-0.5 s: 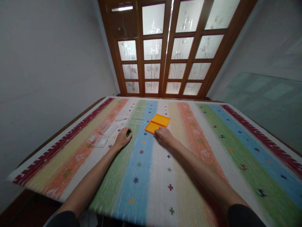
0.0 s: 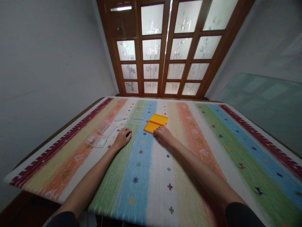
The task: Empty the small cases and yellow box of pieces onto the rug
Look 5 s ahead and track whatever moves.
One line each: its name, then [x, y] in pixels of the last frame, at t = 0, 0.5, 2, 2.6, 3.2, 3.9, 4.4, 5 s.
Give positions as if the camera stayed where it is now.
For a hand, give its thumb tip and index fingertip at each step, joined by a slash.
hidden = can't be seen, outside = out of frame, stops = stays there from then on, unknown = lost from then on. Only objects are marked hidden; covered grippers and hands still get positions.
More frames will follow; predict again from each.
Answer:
left hand: [131, 133]/[133, 134] [130, 130]/[131, 133] [126, 128]/[128, 128] [150, 141]/[141, 151] [159, 155]/[159, 161] [157, 150]/[154, 160] [159, 148]/[160, 148] [159, 132]/[153, 129]
right hand: [154, 135]/[155, 136] [153, 132]/[154, 132] [196, 149]/[193, 150] [194, 150]/[192, 151] stops

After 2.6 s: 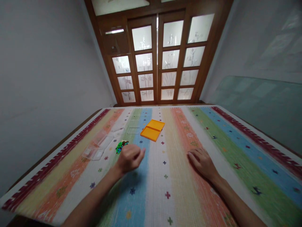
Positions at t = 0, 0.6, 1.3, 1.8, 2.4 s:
left hand: [142, 149]/[135, 160] [155, 163]/[156, 169] [152, 157]/[150, 168] [155, 155]/[156, 156] [155, 139]/[149, 136]

